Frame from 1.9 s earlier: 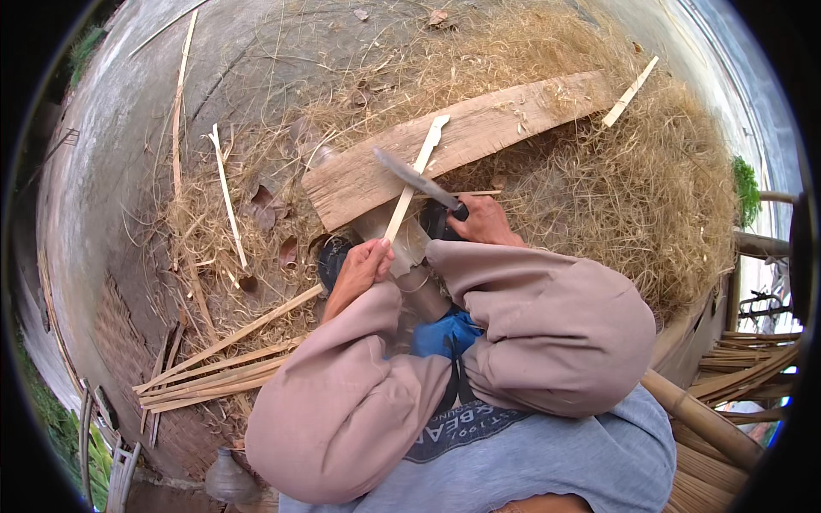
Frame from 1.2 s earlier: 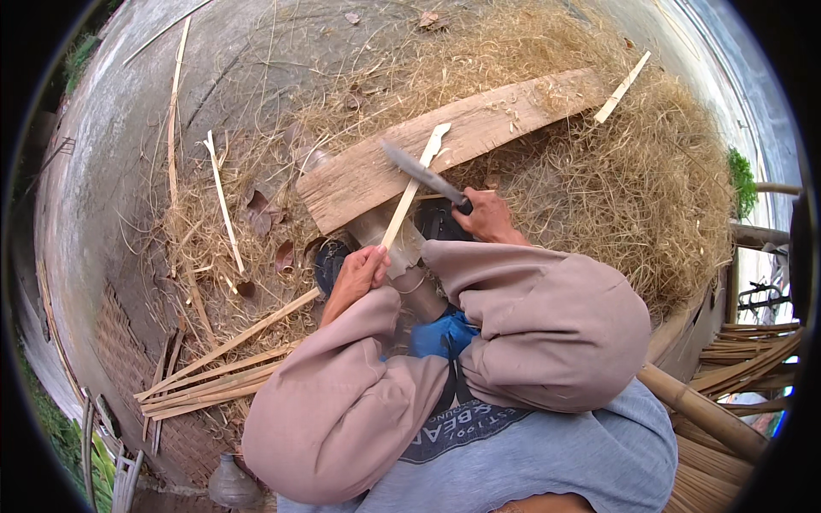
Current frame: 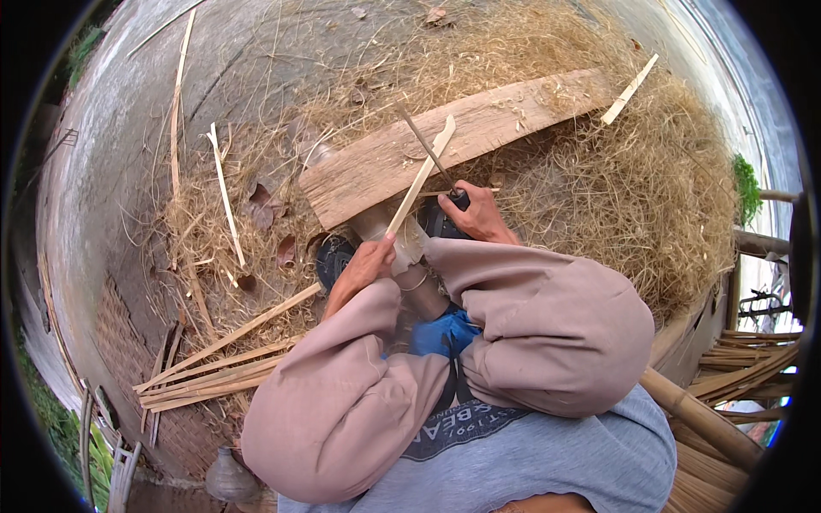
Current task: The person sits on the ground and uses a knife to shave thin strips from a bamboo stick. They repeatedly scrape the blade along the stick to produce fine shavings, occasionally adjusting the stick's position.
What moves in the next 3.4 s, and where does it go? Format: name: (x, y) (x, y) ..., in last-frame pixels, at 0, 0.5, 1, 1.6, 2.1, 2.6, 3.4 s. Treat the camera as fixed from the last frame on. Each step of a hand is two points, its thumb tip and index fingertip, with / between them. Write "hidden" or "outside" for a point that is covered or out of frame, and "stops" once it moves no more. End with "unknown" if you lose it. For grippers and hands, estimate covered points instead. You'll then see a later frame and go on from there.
black-handled knife: (436, 162) (410, 216) (414, 211) (447, 165) (446, 170) (434, 196) (456, 173)
right hand: (440, 202)/(450, 195) (443, 239)/(453, 224) (446, 226)/(460, 212) (465, 200)/(480, 190) (465, 207)/(477, 199) (461, 217)/(475, 205) (476, 211)/(488, 200)

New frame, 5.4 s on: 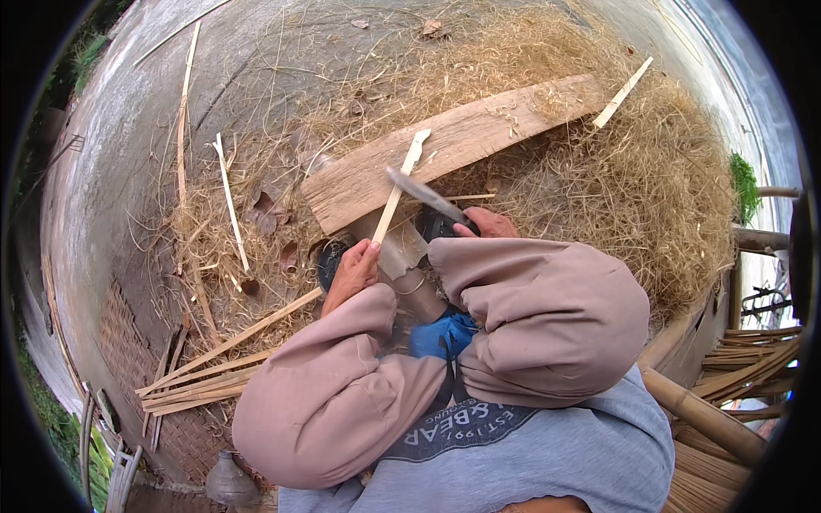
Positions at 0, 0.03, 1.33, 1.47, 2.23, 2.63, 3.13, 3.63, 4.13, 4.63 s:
black-handled knife: (436, 201) (430, 211) (430, 180) (431, 173) (427, 171) (423, 178) (406, 216) (410, 210) (419, 202) (428, 170)
left hand: (377, 242)/(376, 258) (377, 242)/(377, 259) (360, 243)/(361, 264) (360, 244)/(360, 266) (361, 242)/(360, 265) (365, 244)/(361, 272) (370, 244)/(364, 269) (371, 244)/(364, 267) (374, 249)/(372, 274) (359, 243)/(364, 246)
right hand: (459, 226)/(471, 220) (459, 228)/(471, 222) (448, 205)/(454, 209) (446, 202)/(452, 205) (442, 198)/(450, 200) (439, 209)/(447, 201) (439, 243)/(447, 225) (442, 236)/(448, 218) (445, 229)/(454, 211) (443, 201)/(450, 203)

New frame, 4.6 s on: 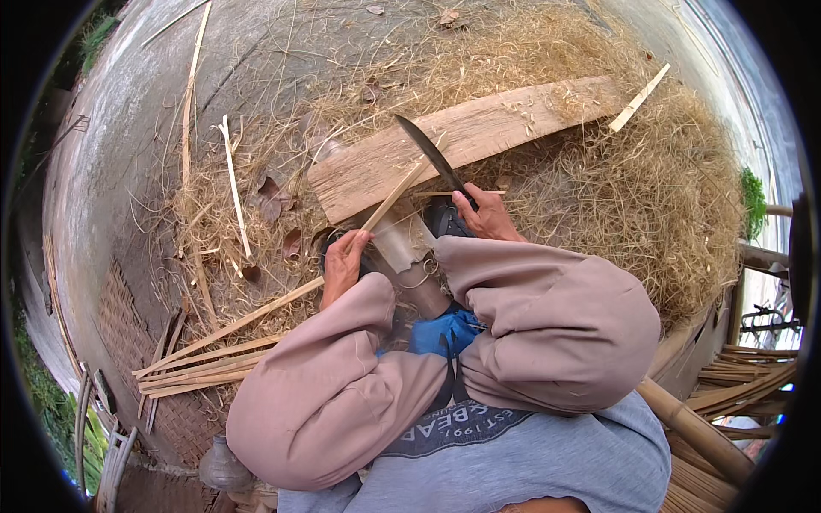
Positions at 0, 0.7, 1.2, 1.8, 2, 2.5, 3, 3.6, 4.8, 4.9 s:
black-handled knife: (440, 163) (438, 172) (419, 214) (445, 179) (446, 177) (439, 187) (457, 187) (441, 193) (440, 197) (458, 178)
left hand: (366, 233)/(370, 236) (371, 229)/(377, 240) (375, 232)/(368, 239) (379, 233)/(371, 238) (378, 232)/(375, 243) (375, 233)/(380, 257) stops
right hand: (454, 195)/(461, 198) (453, 205)/(461, 202) (455, 240)/(465, 226) (464, 220)/(477, 209) (462, 214)/(476, 207) (454, 220)/(475, 221) (466, 222)/(486, 224) (464, 207)/(482, 213) (460, 222)/(482, 222) (465, 210)/(485, 215)

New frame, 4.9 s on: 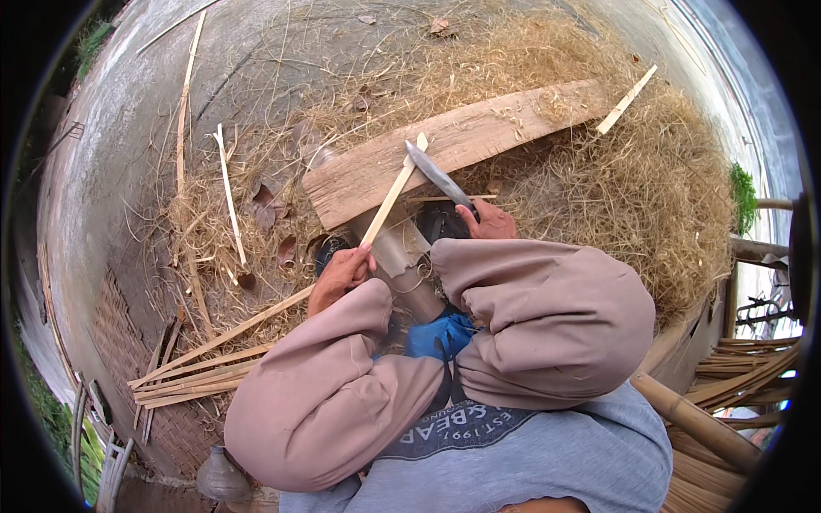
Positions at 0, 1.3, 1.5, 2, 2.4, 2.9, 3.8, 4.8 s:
black-handled knife: (445, 183) (474, 168) (485, 167) (418, 208) (436, 187) (446, 179) (433, 197) (451, 171)
left hand: (366, 243)/(370, 268) (354, 240)/(360, 250) (357, 242)/(355, 253) (362, 244)/(361, 260) (364, 243)/(362, 258) (364, 244)/(362, 261) (366, 243)/(364, 261) (365, 246)/(360, 268)
right hand: (453, 215)/(473, 218) (479, 171)/(471, 198) (486, 178)/(478, 204) (442, 232)/(460, 229) (445, 216)/(468, 219) (452, 214)/(472, 218) (459, 204)/(479, 210) (459, 201)/(478, 204)

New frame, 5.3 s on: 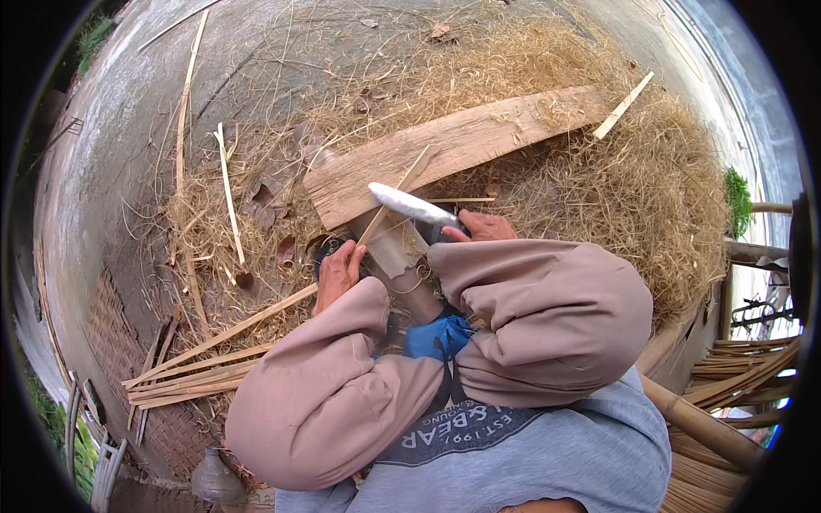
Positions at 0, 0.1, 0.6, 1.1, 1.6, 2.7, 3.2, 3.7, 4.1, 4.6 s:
black-handled knife: (423, 210) (452, 177) (427, 219) (494, 161) (450, 163) (420, 228) (420, 220) (447, 176) (447, 181) (460, 166)
bamboo stick with carved tip: (391, 196) (397, 195) (401, 195) (403, 194) (381, 189) (413, 183) (408, 182) (405, 187) stops
left hand: (363, 246)/(351, 260) (364, 245)/(351, 258) (364, 247)/(358, 252) (366, 240)/(362, 235) (324, 198)/(306, 174) (385, 228)/(383, 246) (382, 226)/(380, 249) (374, 229)/(374, 242) (372, 236)/(368, 214) (372, 230)/(367, 219)
right hand: (451, 222)/(472, 223) (457, 209)/(477, 215) (457, 231)/(476, 231) (488, 183)/(498, 196) (449, 191)/(452, 186) (444, 243)/(464, 238) (451, 221)/(470, 224) (467, 195)/(483, 201) (462, 210)/(471, 221) (468, 190)/(484, 203)

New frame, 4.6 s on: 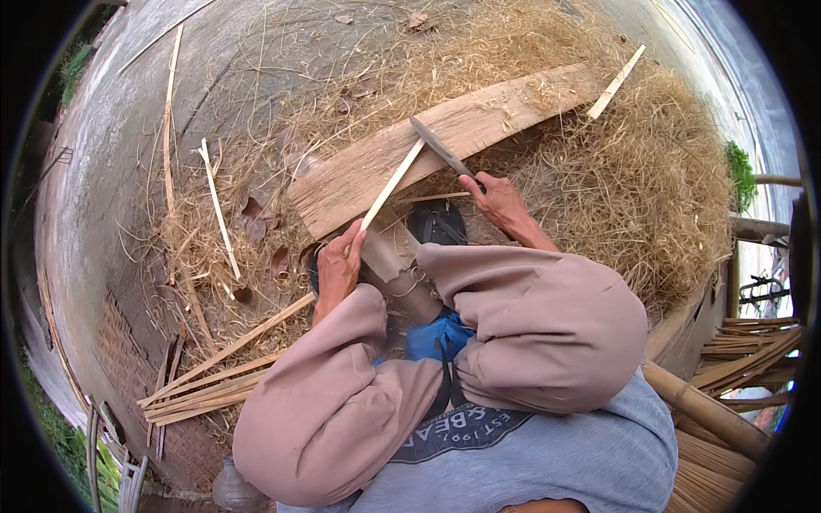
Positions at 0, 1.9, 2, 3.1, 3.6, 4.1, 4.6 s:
black-handled knife: (452, 159) (446, 132) (448, 130) (463, 139) (463, 139) (463, 139) (457, 135)
bamboo stick with carved tip: (391, 185) (348, 163) (352, 156) (405, 155) (403, 160) (438, 154) (418, 158)
left hand: (364, 233)/(359, 222) (362, 227)/(363, 208) (365, 227)/(365, 207) (372, 261)/(373, 262) (370, 259)/(371, 261) (369, 257)/(371, 259) (377, 229)/(380, 235)
right hand: (461, 185)/(479, 196) (455, 150)/(476, 138) (457, 150)/(478, 137) (434, 183)/(438, 211) (434, 173)/(437, 205) (435, 182)/(422, 188) (466, 155)/(474, 150)

